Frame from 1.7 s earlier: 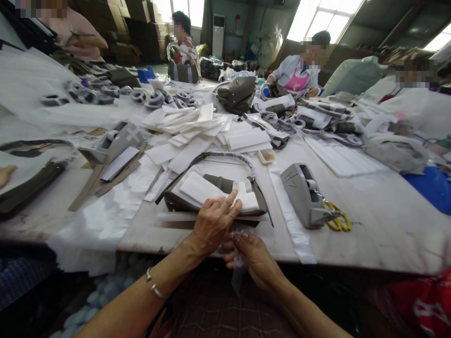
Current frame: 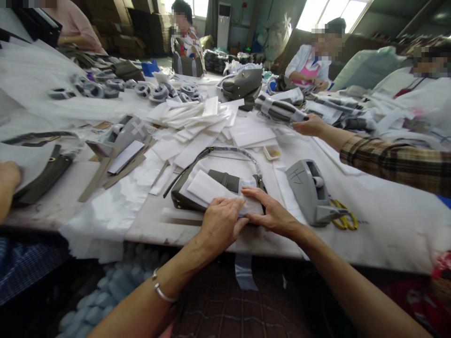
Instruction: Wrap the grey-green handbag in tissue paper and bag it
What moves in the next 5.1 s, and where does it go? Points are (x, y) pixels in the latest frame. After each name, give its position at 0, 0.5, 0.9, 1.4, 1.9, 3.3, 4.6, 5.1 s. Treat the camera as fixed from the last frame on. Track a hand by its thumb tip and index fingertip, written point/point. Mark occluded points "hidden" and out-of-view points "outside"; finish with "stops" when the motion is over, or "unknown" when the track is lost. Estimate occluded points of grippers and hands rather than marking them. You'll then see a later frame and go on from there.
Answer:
translucent tissue strip: (249, 195) (251, 195) (252, 195) (251, 191) (250, 198) (254, 201) (249, 233) (251, 199)
left hand: (245, 217)/(245, 202) (245, 208)/(244, 208) (248, 205)/(247, 208) (248, 212)/(246, 215) (249, 225)/(248, 216) (247, 220)/(251, 218) (244, 234)/(252, 221) (246, 214)/(248, 199)
right hand: (247, 214)/(242, 193) (247, 215)/(249, 201) (247, 212)/(247, 197) (248, 216)/(246, 212) (242, 184)/(240, 181) (255, 253)/(242, 245) (252, 224)/(242, 230) (250, 208)/(245, 210)

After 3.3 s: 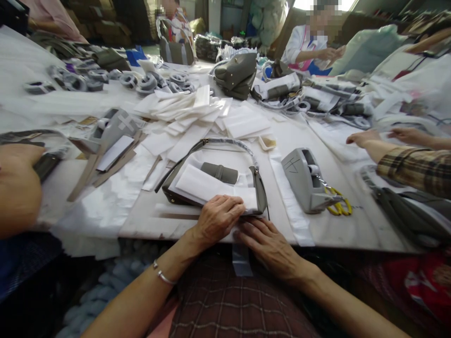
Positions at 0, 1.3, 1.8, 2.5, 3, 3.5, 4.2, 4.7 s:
translucent tissue strip: (247, 192) (243, 228) (246, 196) stops
left hand: (241, 212)/(245, 210) (238, 226)/(246, 212) (239, 206)/(241, 191) (246, 214)/(248, 207) (259, 224)/(249, 198) (257, 221)/(247, 196) stops
right hand: (249, 243)/(237, 236) (245, 215)/(235, 222) (244, 200)/(239, 202) (238, 193)/(239, 191) (242, 179)/(244, 170) (331, 181)/(333, 180) (344, 179)/(350, 171) (334, 217)/(340, 224)

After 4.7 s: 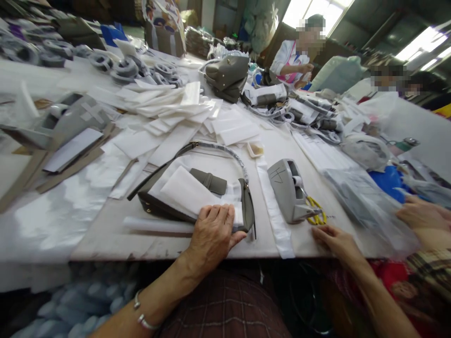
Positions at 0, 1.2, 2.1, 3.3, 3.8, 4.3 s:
folded white foam sheet: (197, 197) (199, 201) (201, 197) (198, 196) (209, 203) (202, 200)
translucent tissue strip: (235, 206) (231, 210) (232, 213) (234, 216) (238, 220) (235, 194)
left hand: (244, 233)/(234, 208) (246, 234)/(233, 208) (241, 236)/(233, 211) (239, 236)/(234, 210) (205, 196)/(202, 181) (189, 192)/(184, 181)
right hand: (314, 230)/(318, 236) (226, 195)/(228, 195) (225, 196)/(219, 178) (225, 189)/(226, 185) (226, 193)/(226, 187) (209, 222)/(206, 195)

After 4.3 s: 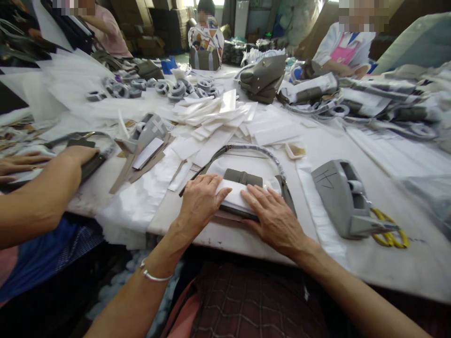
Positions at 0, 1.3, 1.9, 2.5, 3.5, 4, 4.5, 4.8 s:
grey-green handbag: (240, 192) (248, 188) (245, 189) (235, 192) (245, 192) (247, 192) stops
folded white foam sheet: (241, 196) (254, 195) (250, 196) (243, 200) (249, 197) (253, 196) stops
left hand: (230, 187)/(224, 178) (230, 215)/(235, 197) (227, 213)/(232, 200) (225, 215)/(231, 205) (219, 209)/(232, 201) (219, 216)/(231, 205) stops
right hand: (247, 217)/(244, 192) (234, 212)/(228, 192) (231, 212)/(228, 195) (217, 177)/(223, 187) (228, 191)/(233, 197) (227, 226)/(225, 229) (232, 220)/(222, 201) (231, 221)/(223, 198)

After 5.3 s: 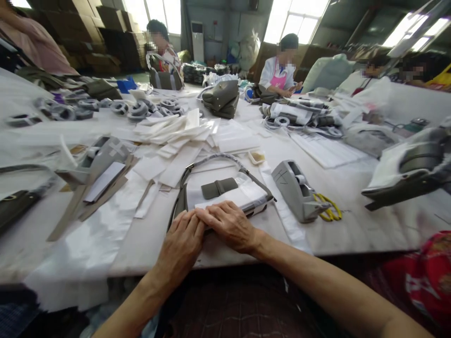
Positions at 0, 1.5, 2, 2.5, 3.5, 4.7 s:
grey-green handbag: (223, 199) (218, 200) (220, 200) (219, 196) (218, 183) (219, 197)
folded white foam sheet: (229, 201) (224, 202) (225, 202) (222, 192) (212, 178) (226, 202)
translucent tissue strip: hidden hidden hidden hidden (231, 258) (204, 201)
left hand: (200, 229)/(207, 215) (199, 231)/(204, 217) (198, 236)/(196, 219) (192, 231)/(188, 216) (186, 225)/(175, 211) (210, 225)/(213, 212)
right hand: (210, 224)/(195, 212) (269, 188)/(269, 190) unknown

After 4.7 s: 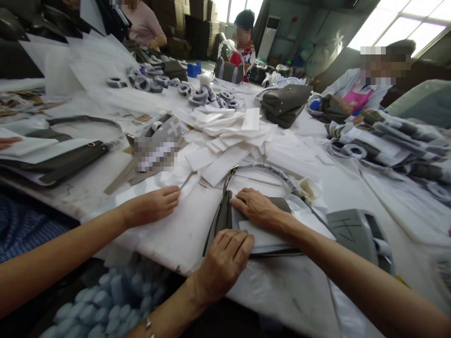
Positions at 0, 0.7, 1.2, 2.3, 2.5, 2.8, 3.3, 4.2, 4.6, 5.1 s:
folded white foam sheet: (275, 235) (271, 231) (269, 229) (284, 233) (285, 234) (285, 233) (283, 237) (281, 233) stops
translucent tissue strip: (241, 214) (240, 193) (238, 190) (246, 217) (246, 220) (247, 223) (252, 245) (250, 249) (248, 249) (247, 255)
right hand: (231, 200)/(236, 205) (238, 177)/(246, 187) (238, 174)/(245, 175) (252, 246)/(250, 252) (251, 256)/(249, 261) (252, 268)/(252, 276) (250, 215)/(249, 200) (245, 312)/(240, 285) (248, 296)/(245, 303) (252, 326)/(251, 337)

